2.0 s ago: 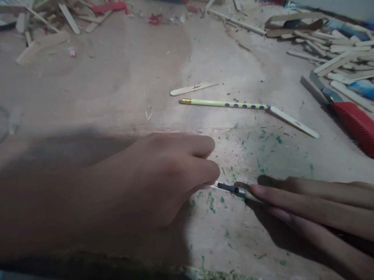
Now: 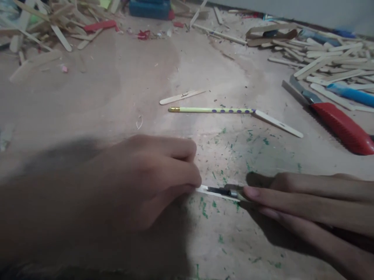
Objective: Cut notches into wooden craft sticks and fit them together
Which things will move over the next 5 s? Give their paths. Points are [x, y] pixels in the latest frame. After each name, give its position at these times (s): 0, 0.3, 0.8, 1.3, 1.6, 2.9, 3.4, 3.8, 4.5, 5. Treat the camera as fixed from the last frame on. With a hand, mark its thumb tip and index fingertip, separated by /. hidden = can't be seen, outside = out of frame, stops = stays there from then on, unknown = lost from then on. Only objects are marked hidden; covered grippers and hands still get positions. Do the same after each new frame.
wooden-handled craft knife: [241, 196] [237, 195] [234, 197] [235, 196] [234, 197] [236, 198] [235, 197] [232, 196] [227, 195] [231, 195]
left hand: [186, 172]/[183, 199] [174, 159]/[193, 181] [189, 171]/[184, 195] [189, 173]/[183, 199] [184, 173]/[182, 197] [185, 174]/[185, 199] [190, 174]/[186, 199] [189, 175]/[184, 197] [190, 174]/[180, 197] [188, 173]/[181, 195]
right hand: [277, 202]/[234, 184] [275, 205]/[235, 181] [277, 214]/[235, 184] [277, 214]/[236, 186] [272, 210]/[232, 194] [270, 215]/[232, 192] [262, 203]/[232, 206] unknown

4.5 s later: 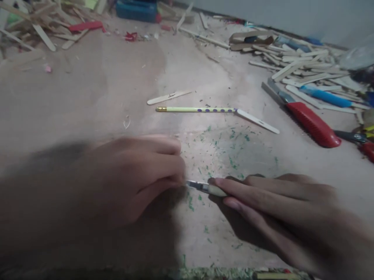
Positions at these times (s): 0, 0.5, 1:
right hand: [233, 198]/[210, 194] [237, 192]/[214, 191] [240, 197]/[211, 193]

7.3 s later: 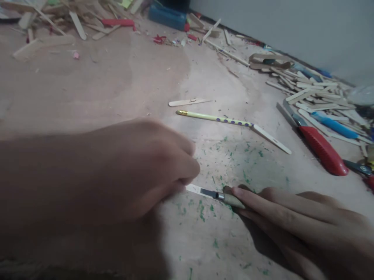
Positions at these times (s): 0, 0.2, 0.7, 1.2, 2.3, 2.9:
wooden-handled craft knife: [228, 199] [229, 200] [225, 197] [222, 199] [216, 195] [209, 194]
left hand: [171, 175]/[164, 195] [177, 173]/[170, 193] [176, 179]/[166, 196] [175, 174]/[169, 194] [179, 174]/[173, 196] [179, 176]/[171, 197]
right hand: [258, 211]/[227, 194] [257, 208]/[226, 194] [254, 209]/[226, 196] [257, 210]/[225, 194] [245, 209]/[220, 195] [232, 208]/[214, 194]

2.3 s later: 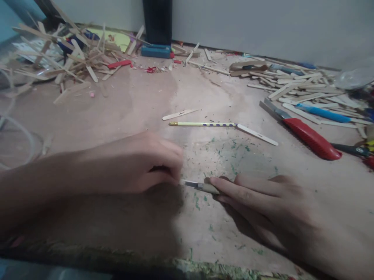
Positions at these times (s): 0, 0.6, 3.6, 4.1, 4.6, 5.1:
wooden-handled craft knife: [206, 187] [201, 187] hidden hidden [218, 189] [218, 189]
left hand: [174, 173]/[170, 190] [174, 174]/[169, 191] [171, 177]/[163, 192] stops
right hand: [231, 196]/[209, 187] [221, 197]/[204, 186] unknown

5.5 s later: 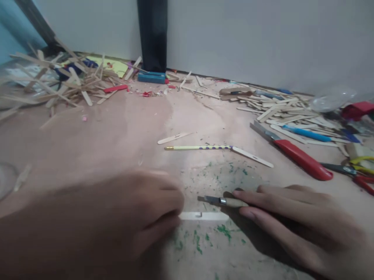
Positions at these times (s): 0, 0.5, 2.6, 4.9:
wooden-handled craft knife: [230, 202] [237, 197] [222, 202] hidden
notched wooden craft stick: [198, 215] [206, 203] [199, 201] [202, 200]
left hand: [175, 211]/[169, 229] [181, 200]/[183, 212] [163, 211]/[168, 229] [168, 206]/[162, 224]
right hand: [249, 205]/[228, 199] [260, 198]/[234, 199] [234, 210]/[215, 201] unknown

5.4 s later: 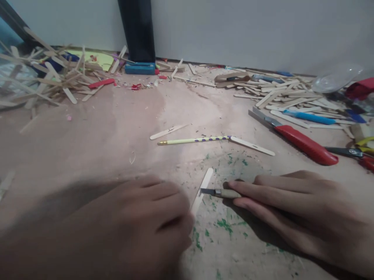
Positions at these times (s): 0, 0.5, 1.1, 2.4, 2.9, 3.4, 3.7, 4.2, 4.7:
wooden-handled craft knife: [226, 193] [228, 194] [222, 194] [213, 193] [215, 192] [217, 190] [220, 190] [218, 188] [233, 185]
notched wooden craft stick: [199, 196] [201, 195] [198, 195] [193, 190] [196, 190] [198, 189] [204, 189] [206, 189] [210, 188]
left hand: [183, 237]/[190, 235] [181, 240]/[197, 242] [204, 254]/[190, 249] [177, 235]/[171, 237] [191, 243]/[177, 242] [193, 249]/[193, 229] [214, 267]/[199, 237] [221, 258]/[201, 244] [201, 216]/[200, 210]
right hand: [239, 196]/[223, 198] [241, 196]/[227, 197] [234, 198]/[220, 195] [230, 196]/[215, 204] unknown

